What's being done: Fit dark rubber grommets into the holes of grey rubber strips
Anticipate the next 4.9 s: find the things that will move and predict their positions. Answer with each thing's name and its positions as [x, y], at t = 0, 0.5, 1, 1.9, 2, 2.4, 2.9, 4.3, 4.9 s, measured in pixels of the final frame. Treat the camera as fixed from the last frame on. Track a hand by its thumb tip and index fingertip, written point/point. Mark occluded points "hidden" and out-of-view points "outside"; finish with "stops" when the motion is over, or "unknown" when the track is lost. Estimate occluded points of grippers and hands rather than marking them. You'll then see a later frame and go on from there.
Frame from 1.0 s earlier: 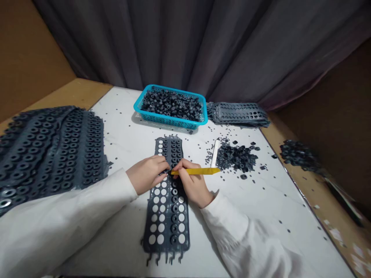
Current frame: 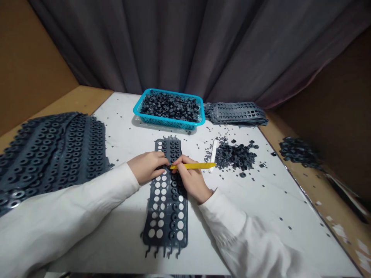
yellow pen-shaped tool: [193, 166] [191, 166] [199, 168] [194, 152] [193, 153] [191, 155] [185, 156] [181, 151] [186, 150]
dark rubber grommets: hidden hidden [162, 160] [152, 155] [152, 154] [153, 153] hidden hidden hidden
left hand: [165, 169]/[169, 166] [156, 146]/[156, 148] [161, 161]/[163, 159] [158, 148]/[159, 147] [157, 149]/[160, 145] [160, 157]/[164, 158] [168, 157]/[165, 162] [166, 153]/[166, 155] [157, 149]/[164, 153]
right hand: [179, 163]/[174, 167] [178, 164]/[174, 168] [186, 155]/[179, 153] [182, 144]/[179, 154] [181, 146]/[181, 157] [179, 148]/[180, 159] [177, 150]/[179, 160] [175, 147]/[175, 154] [176, 145]/[178, 155]

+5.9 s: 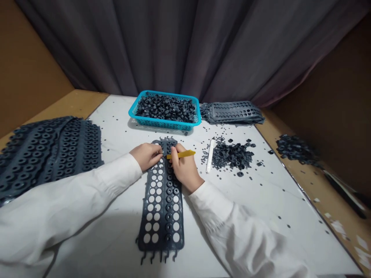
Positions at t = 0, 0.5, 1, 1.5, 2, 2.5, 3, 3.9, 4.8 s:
yellow pen-shaped tool: [181, 154] [181, 156] [187, 153] [171, 169] [185, 162] [194, 152] [186, 152] [182, 143] [190, 143]
grey perforated rubber strip: [163, 195] [163, 195] [163, 195] [162, 196] [162, 196] [162, 196] [162, 196] [162, 191] [164, 187]
left hand: [162, 156]/[159, 158] [161, 152]/[159, 154] [160, 146]/[154, 153] [156, 160]/[155, 156] [193, 110]/[200, 110] [179, 108]/[182, 109] [157, 153]/[161, 150] [160, 153]/[162, 154] [158, 137]/[158, 137]
right hand: [173, 148]/[175, 157] [173, 148]/[174, 158] [175, 144]/[173, 149] [162, 161]/[167, 164] [176, 148]/[180, 154] [188, 144]/[183, 136] [174, 151]/[169, 153] [168, 148]/[169, 151] [174, 143]/[171, 145]

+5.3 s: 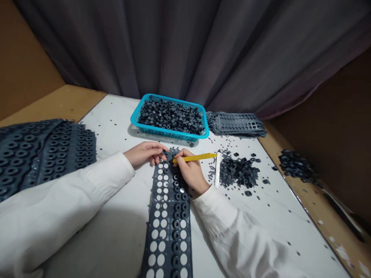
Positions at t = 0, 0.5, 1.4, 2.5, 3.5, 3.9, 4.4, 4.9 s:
dark rubber grommets: [162, 154] [157, 153] [154, 153] hidden hidden hidden hidden hidden
left hand: [166, 152]/[168, 151] [154, 152]/[163, 148] [162, 147]/[163, 150] [169, 162]/[169, 162] [168, 157]/[168, 161] [169, 160]/[170, 161] [170, 161]/[165, 164] [162, 139]/[161, 141]

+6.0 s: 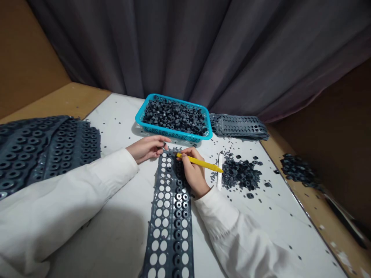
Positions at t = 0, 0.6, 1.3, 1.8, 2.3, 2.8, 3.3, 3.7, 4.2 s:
yellow pen-shaped tool: [200, 163] [197, 158] [194, 157] [196, 161] [216, 158] [219, 148] [209, 154] [224, 151] [226, 210]
left hand: [163, 145]/[168, 142] [169, 146]/[171, 147] [171, 157]/[169, 161] [166, 136]/[166, 139] [193, 109]/[192, 109] [185, 108]/[189, 98] [175, 109]/[176, 103] [196, 196]/[193, 194] [184, 218]/[185, 212]
right hand: [184, 154]/[182, 156] [182, 155]/[182, 158] [181, 155]/[181, 159] [181, 156]/[181, 160] [198, 148]/[196, 153] [203, 148]/[204, 150] [196, 153]/[197, 157] [206, 147]/[208, 150] [204, 212]/[209, 213]

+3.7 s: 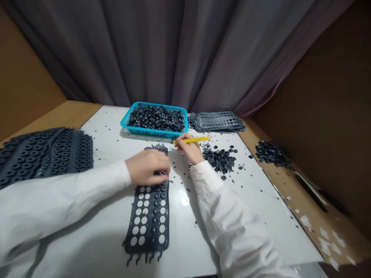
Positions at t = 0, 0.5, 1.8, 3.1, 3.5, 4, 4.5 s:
yellow pen-shaped tool: [192, 141] [196, 188] [196, 189] [201, 189] [194, 189] [192, 190] [199, 185]
left hand: [168, 177]/[167, 177] [163, 199]/[164, 195] [158, 182]/[161, 179] [164, 191]/[165, 188] [163, 190]/[165, 189] [163, 178]/[162, 181] [160, 179]/[160, 182]
right hand: [178, 139]/[179, 142] [178, 192]/[182, 191] [178, 189]/[182, 189] [180, 188]/[184, 188] [176, 189]/[180, 190] [175, 190]/[180, 191] [179, 183]/[183, 183]

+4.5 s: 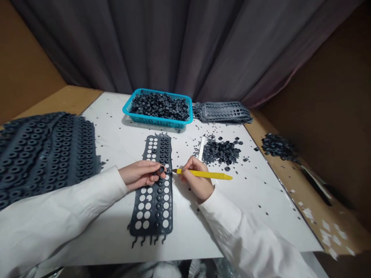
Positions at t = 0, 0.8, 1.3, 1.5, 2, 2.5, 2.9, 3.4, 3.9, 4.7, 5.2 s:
yellow pen-shaped tool: [203, 175] [197, 174] [197, 174] [196, 174] [196, 161] [196, 161] [195, 162] [195, 155] stops
dark rubber grommets: [161, 170] hidden hidden hidden [155, 150] [158, 149] [160, 149] [163, 148] hidden hidden [168, 137]
left hand: [164, 167]/[164, 170] [169, 170]/[170, 171] [168, 170]/[167, 175] [167, 152]/[166, 154] [165, 143]/[162, 147] [168, 162]/[171, 160] [171, 155]/[170, 158] [167, 153]/[170, 151] [169, 156]/[169, 157] [170, 146]/[169, 146] [171, 138]/[169, 141]
right hand: [183, 171]/[187, 172] [179, 172]/[183, 173] [178, 174]/[183, 175] [177, 174]/[182, 175] [179, 160]/[183, 161] [178, 161]/[181, 162] [178, 162]/[182, 163] [179, 155]/[183, 156] stops

